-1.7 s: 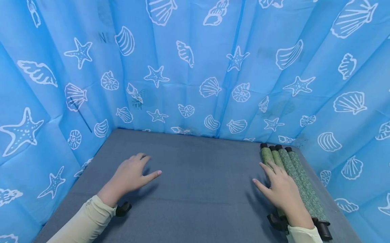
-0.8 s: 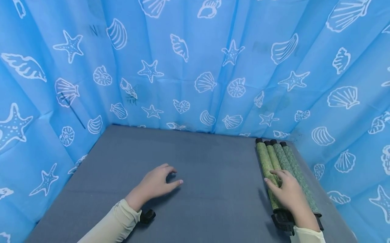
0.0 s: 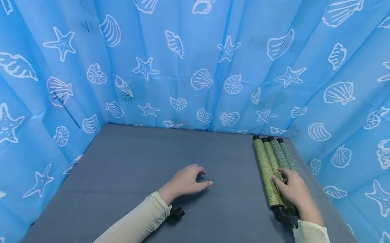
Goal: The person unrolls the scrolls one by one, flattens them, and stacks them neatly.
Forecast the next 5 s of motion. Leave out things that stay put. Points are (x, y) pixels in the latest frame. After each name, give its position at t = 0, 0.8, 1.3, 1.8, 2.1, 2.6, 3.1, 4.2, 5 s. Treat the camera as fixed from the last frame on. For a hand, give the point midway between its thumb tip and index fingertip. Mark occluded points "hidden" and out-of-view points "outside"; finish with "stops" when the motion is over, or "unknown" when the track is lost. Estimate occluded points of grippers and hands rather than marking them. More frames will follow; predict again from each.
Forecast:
yellow-green scroll with white paper: (272, 171) (272, 171) (272, 171) (272, 171) (276, 168) (274, 167) (272, 168) (262, 170) (248, 170)
left hand: (213, 179) (245, 190) (264, 191) (274, 188) (277, 191) (279, 189) (272, 187) (258, 183) (247, 174)
right hand: (278, 172) (281, 175) (281, 176) (279, 176) (278, 176) (277, 177) (275, 179) (264, 175) (253, 174)

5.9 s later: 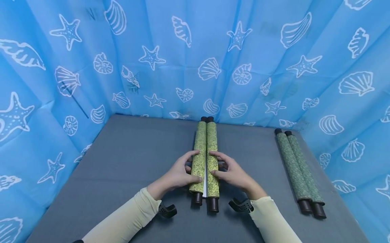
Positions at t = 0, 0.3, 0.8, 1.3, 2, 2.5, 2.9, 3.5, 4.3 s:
yellow-green scroll with white paper: (206, 159) (194, 158) (181, 153) (172, 152) (171, 154) (171, 155) (172, 157) (174, 157) (176, 158)
left hand: (205, 164) (193, 163) (181, 159) (170, 158) (172, 161) (169, 162) (168, 160) (166, 161) (164, 159)
right hand: (213, 162) (200, 160) (187, 156) (178, 155) (173, 158) (177, 161) (183, 161) (190, 162) (196, 164)

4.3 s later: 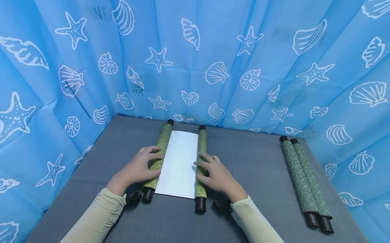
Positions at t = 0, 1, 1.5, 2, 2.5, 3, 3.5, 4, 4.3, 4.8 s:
left hand: (167, 163) (164, 163) (163, 163) (162, 162) (160, 163) (156, 162) (155, 163) stops
right hand: (200, 170) (203, 169) (205, 168) (207, 169) (209, 170) (213, 171) (213, 171) (216, 174) (217, 175) (219, 175)

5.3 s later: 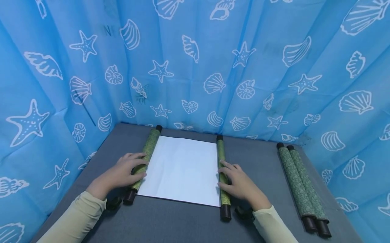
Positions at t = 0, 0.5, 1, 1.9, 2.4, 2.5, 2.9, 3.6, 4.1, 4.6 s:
yellow-green scroll with white paper: (183, 169) (184, 169) (184, 169) (183, 168) (183, 169) (182, 169) (181, 168) (181, 168) (178, 168) (175, 167)
left hand: (151, 169) (149, 168) (146, 166) (139, 165) (139, 170) (139, 172) (135, 170) (135, 171) (135, 167) (128, 164)
right hand: (222, 179) (225, 178) (227, 181) (233, 180) stops

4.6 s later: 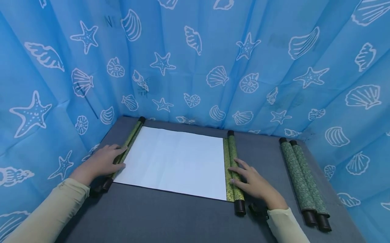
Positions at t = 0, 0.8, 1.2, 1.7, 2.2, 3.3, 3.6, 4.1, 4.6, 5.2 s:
yellow-green scroll with white paper: (177, 161) (176, 161) (177, 160) (177, 160) (177, 160) (172, 157) (169, 157) stops
left hand: (130, 157) (120, 153) (122, 153) (121, 156) (122, 157) (115, 156) (112, 155) (115, 156) (118, 159) (127, 161)
right hand: (234, 174) (234, 174) (235, 174) (238, 174) (238, 175) (232, 173) (228, 173) (227, 172) (226, 174) (233, 178)

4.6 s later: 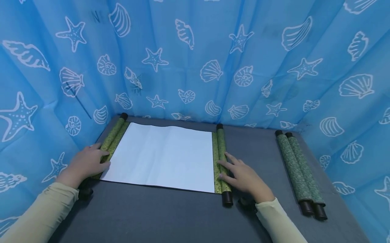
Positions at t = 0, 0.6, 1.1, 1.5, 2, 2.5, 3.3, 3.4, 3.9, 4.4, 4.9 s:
left hand: (114, 159) (123, 161) (142, 162) (161, 161) (188, 158) (210, 159) (241, 166) (244, 167) (258, 175) (267, 183) (281, 189)
right hand: (223, 169) (230, 173) (247, 174) (266, 170) (282, 164) (295, 165) (311, 169) (312, 169) (313, 172) (311, 173) (310, 174)

